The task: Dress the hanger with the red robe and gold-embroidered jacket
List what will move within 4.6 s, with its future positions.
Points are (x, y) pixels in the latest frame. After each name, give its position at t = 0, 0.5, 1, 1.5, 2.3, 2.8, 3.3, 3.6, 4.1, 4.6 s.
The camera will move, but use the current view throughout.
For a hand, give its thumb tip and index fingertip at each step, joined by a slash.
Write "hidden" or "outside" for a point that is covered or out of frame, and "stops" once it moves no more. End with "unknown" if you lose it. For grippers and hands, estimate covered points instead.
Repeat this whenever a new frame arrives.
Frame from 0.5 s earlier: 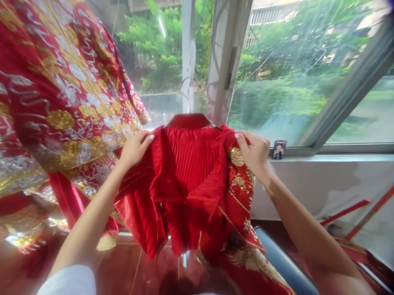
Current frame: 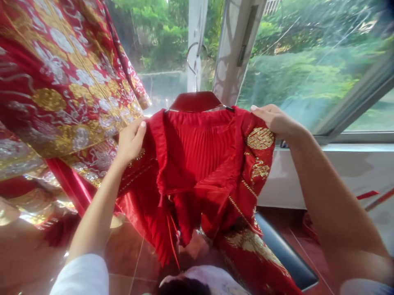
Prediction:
red pleated robe with drawstring: (196, 180) (197, 179) (193, 170) (194, 181) (202, 180) (203, 174) (197, 174) (195, 176) (198, 175) (200, 171)
left hand: (145, 122)/(151, 120) (134, 136)/(133, 135) (164, 175)/(165, 177) (185, 168)/(178, 179) (157, 112)/(156, 121) (163, 126)/(153, 120) (172, 194)/(154, 186) (175, 184)/(171, 191) (174, 187)/(171, 197) (196, 195)/(191, 190)
right hand: (248, 109)/(253, 125) (246, 111)/(260, 121) (233, 162)/(228, 162) (231, 146)/(227, 152) (235, 100)/(242, 112) (245, 114)/(240, 109) (233, 191)/(242, 187) (231, 175)/(235, 175) (210, 192)/(213, 199) (214, 191)/(217, 198)

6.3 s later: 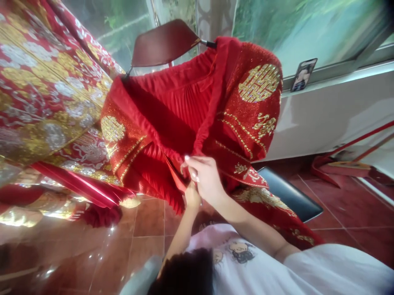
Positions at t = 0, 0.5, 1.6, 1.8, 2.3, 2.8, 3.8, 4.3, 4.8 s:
right hand: (186, 158)/(186, 169) (185, 153)/(185, 166) (188, 156)/(190, 155) (196, 167)/(200, 176) (197, 184)/(203, 192) (187, 187)/(188, 189) (190, 186)/(190, 189) (186, 187)/(188, 192) (191, 184)/(188, 186)

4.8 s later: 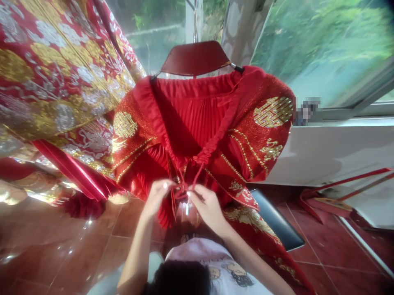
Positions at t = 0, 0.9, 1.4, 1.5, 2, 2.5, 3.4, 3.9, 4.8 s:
red pleated robe with drawstring: (197, 152) (192, 158) (192, 158) (191, 158) (194, 167) (189, 168) (190, 165) (189, 171) (190, 163)
left hand: (170, 180)/(173, 189) (190, 164)/(184, 158) (188, 160)/(190, 164) (187, 159)/(189, 163) (190, 148)/(170, 153) (151, 124)/(145, 124) (136, 98)/(124, 98) (190, 99)/(187, 104) (171, 118)/(170, 127)
right hand: (189, 192)/(186, 193) (214, 164)/(208, 165) (199, 158)/(199, 160) (201, 157)/(201, 162) (204, 141)/(206, 137) (229, 124)/(222, 118) (239, 113)/(238, 107) (200, 93)/(202, 67) (215, 114)/(207, 88)

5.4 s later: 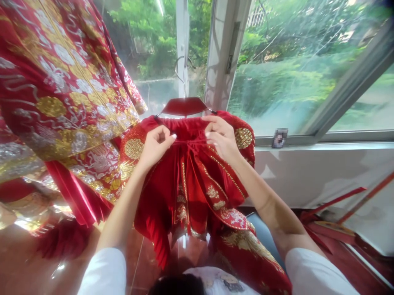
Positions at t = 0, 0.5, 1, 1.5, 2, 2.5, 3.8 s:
red pleated robe with drawstring: (187, 182) (186, 179) (193, 174) (189, 175) (183, 164) stops
gold-embroidered red jacket: (248, 258) (248, 258) (248, 258) (248, 258) (259, 268) (277, 280) (150, 293)
left hand: (174, 137)/(163, 142) (154, 131)/(154, 119) (150, 126)/(148, 124) (145, 127)/(144, 131) (199, 221)/(200, 212) (247, 287)/(248, 287) outside/(112, 294)
right hand: (206, 134)/(201, 121) (229, 122)/(226, 111) (234, 107)/(237, 124) (240, 125)/(235, 114) (242, 233)/(260, 220) (296, 274)/(285, 267) (173, 245)/(176, 261)

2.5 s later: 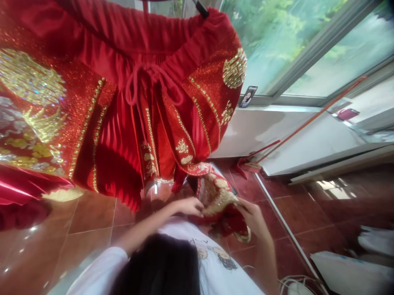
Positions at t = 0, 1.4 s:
gold-embroidered red jacket: (220, 206) (110, 259)
right hand: (234, 202)/(228, 198) (128, 219)/(138, 224)

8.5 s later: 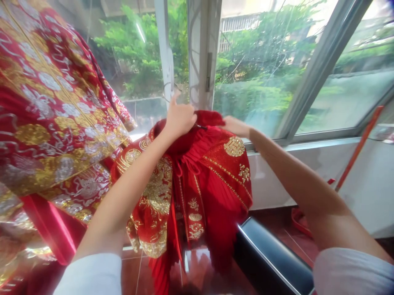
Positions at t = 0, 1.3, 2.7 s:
gold-embroidered red jacket: (151, 188) (172, 181) (189, 182)
left hand: (196, 115)/(197, 121) (204, 194)/(204, 197) (174, 184)/(154, 172)
right hand: (219, 122)/(222, 125) (208, 169)/(200, 145) (198, 175)/(210, 157)

